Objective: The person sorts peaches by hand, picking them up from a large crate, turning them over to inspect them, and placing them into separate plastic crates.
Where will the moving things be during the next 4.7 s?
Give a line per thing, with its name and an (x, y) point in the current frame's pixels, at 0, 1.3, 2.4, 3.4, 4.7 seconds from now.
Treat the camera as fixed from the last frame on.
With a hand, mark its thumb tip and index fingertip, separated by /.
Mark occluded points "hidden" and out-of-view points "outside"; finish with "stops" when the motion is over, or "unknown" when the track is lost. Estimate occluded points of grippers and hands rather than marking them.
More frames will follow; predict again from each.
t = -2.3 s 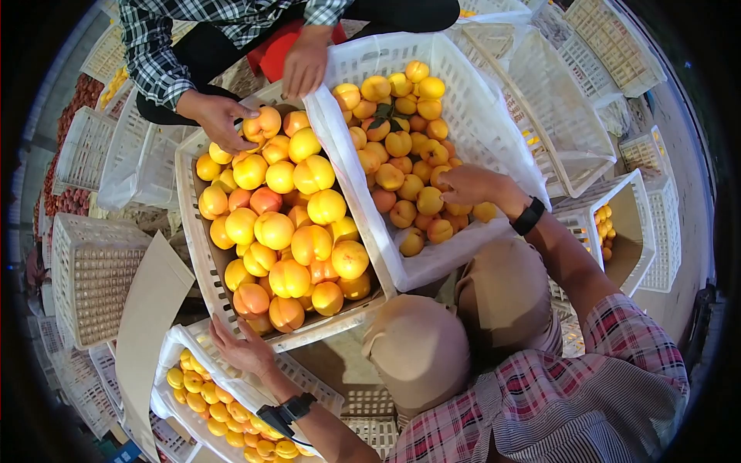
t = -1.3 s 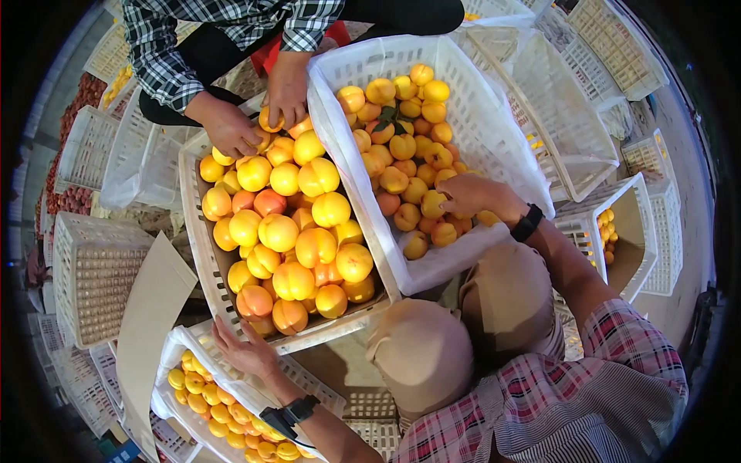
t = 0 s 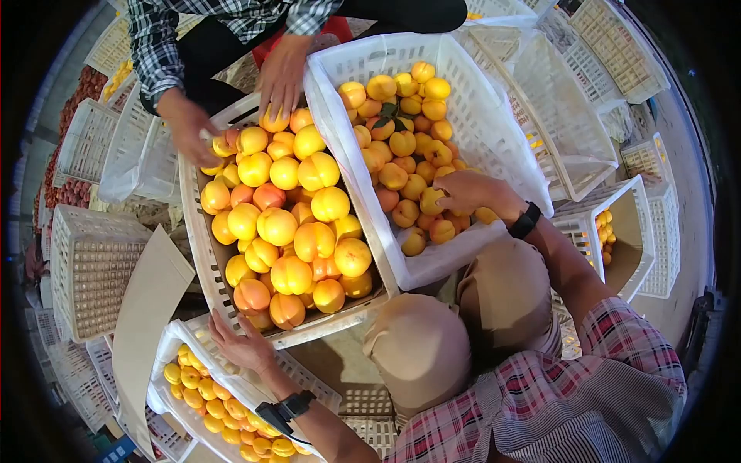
left hand: (238, 316)/(213, 311) (240, 316)/(214, 311) (240, 317)/(214, 310) (262, 269)/(233, 259) (288, 224)/(257, 226)
right hand: (441, 204)/(441, 191) (442, 210)/(445, 199) (461, 219)/(463, 207) (474, 224)/(476, 223) (472, 227)/(472, 223)

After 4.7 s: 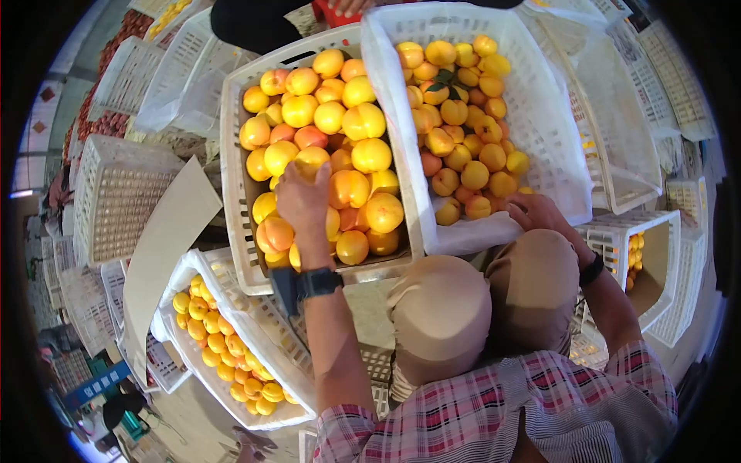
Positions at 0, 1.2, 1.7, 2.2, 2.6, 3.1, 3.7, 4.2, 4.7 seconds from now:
large yellow peach: (310, 164) (488, 119) (463, 125) (452, 93) (451, 97) (451, 102) (476, 92) (486, 135) (469, 130)
left hand: (325, 168)/(293, 165) (391, 228)/(385, 207) (319, 209)/(314, 197) (348, 193)/(334, 173) (298, 179)/(282, 166) (283, 167)/(264, 152) (284, 165)/(268, 148) (286, 159)/(271, 142) (274, 190)/(261, 184)
right hand: (511, 209)/(511, 205) (486, 98)/(470, 110) (465, 98)/(454, 121) (459, 71)/(439, 87) (458, 76)/(440, 88) (461, 81)/(442, 91) (483, 82)/(469, 81) (479, 144)/(490, 125) (446, 114)/(463, 104)

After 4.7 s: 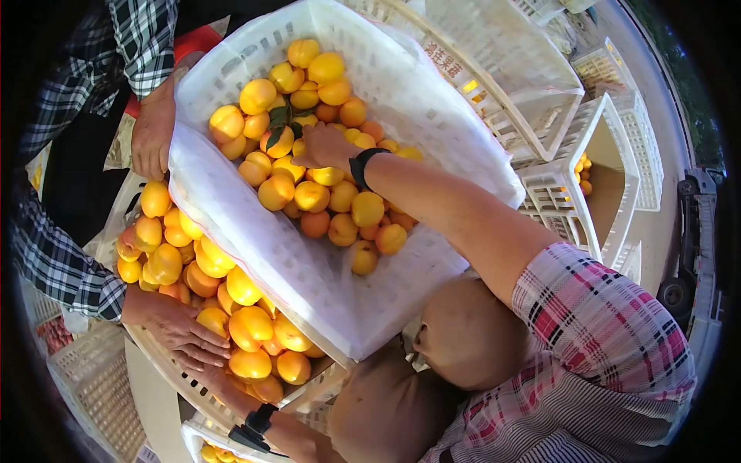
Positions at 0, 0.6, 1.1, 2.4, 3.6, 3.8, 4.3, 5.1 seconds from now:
yellow peach: (304, 149) (281, 128) (269, 142) (158, 252) (184, 263) (184, 264) (181, 256) (181, 256)
left hand: (201, 343)/(188, 342) (184, 331)/(164, 325) (182, 337)/(169, 329) (183, 329)/(166, 325) stops
right hand: (298, 163)/(312, 136) (292, 99)/(273, 125) (270, 144)/(264, 127) (143, 250)/(153, 238) (198, 273)/(170, 251) (200, 273)/(173, 251) (185, 174)/(178, 131) (289, 187)/(289, 163)

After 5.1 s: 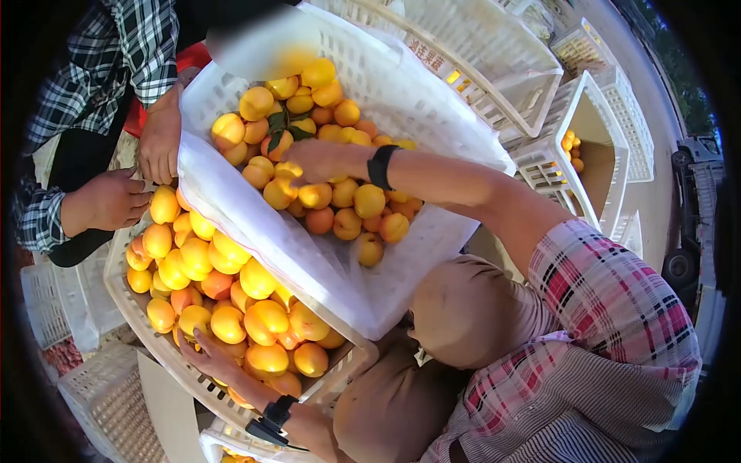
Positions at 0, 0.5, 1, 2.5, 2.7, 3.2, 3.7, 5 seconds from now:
yellow-orange peach: (287, 176) (255, 172) (264, 159) (205, 299) stops
left hand: (192, 331)/(179, 329) (191, 332)/(179, 330) (193, 330)/(177, 329) (197, 328)/(179, 329) (198, 328)/(180, 330) (198, 329)/(179, 329) (190, 336)/(168, 338) (276, 402)/(259, 400)
right hand: (293, 185)/(291, 163) (256, 190)/(248, 169) (254, 134)/(250, 163) (219, 306)/(191, 298) (223, 304)/(199, 298) (214, 305)/(195, 301) (214, 298)/(187, 292) (303, 298)/(280, 286)

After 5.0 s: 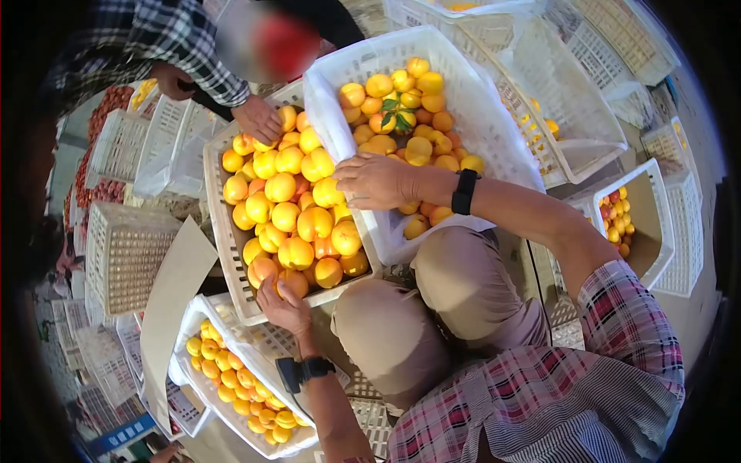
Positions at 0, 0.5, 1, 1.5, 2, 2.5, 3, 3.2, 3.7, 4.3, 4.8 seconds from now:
yellow-orange peach: (280, 188) (280, 188) (280, 188) (280, 188) (280, 188) (280, 188) (280, 188) (280, 188) (279, 188) (271, 155) (438, 132)
left hand: (281, 282)/(269, 275) (280, 283)/(286, 289) (280, 283)/(286, 288) (280, 282)/(284, 288) (282, 281)/(287, 288) (296, 280)/(293, 286) (269, 283)/(271, 285) (271, 281)/(272, 284) (270, 281)/(271, 283) (271, 282)/(270, 282) (265, 205)/(254, 197)
right hand: (355, 203)/(344, 188) (465, 234)/(468, 222) (487, 230)/(476, 218) (491, 233)/(483, 217) (504, 260)/(498, 244) (392, 180)/(383, 131) (312, 205)/(280, 190) (315, 209)/(286, 188) (308, 207)/(280, 193) (266, 178)/(251, 150) (429, 146)/(430, 118)

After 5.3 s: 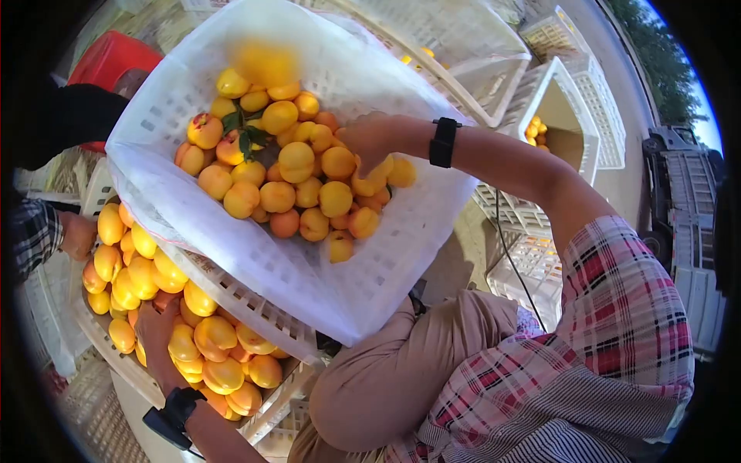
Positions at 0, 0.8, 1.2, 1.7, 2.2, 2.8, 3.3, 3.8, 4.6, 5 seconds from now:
yellow-orange peach: (279, 117) (279, 117) (274, 119) (278, 115) (222, 146) (141, 348) (141, 357) stops
reddish peach: (166, 300) (162, 305) (160, 307) (157, 310) (139, 321) (123, 345) (123, 354) (177, 176) (291, 123) hidden
left hand: (173, 298)/(150, 295) (177, 280)/(150, 293) (174, 308)/(153, 299) (165, 308)/(154, 307) (153, 302)/(130, 314) (108, 350)/(114, 340) (109, 362)/(110, 344) (145, 337)/(131, 331) (141, 336)/(132, 335) (145, 353)/(139, 347)
right hand: (365, 171)/(351, 145) (303, 179)/(289, 159) (292, 132)/(282, 103) (281, 135)/(284, 101) (228, 128)/(218, 151) (162, 361)/(132, 318) (146, 336)/(128, 305) (170, 191)/(166, 151) (286, 135)/(289, 102) (250, 167)/(245, 138)

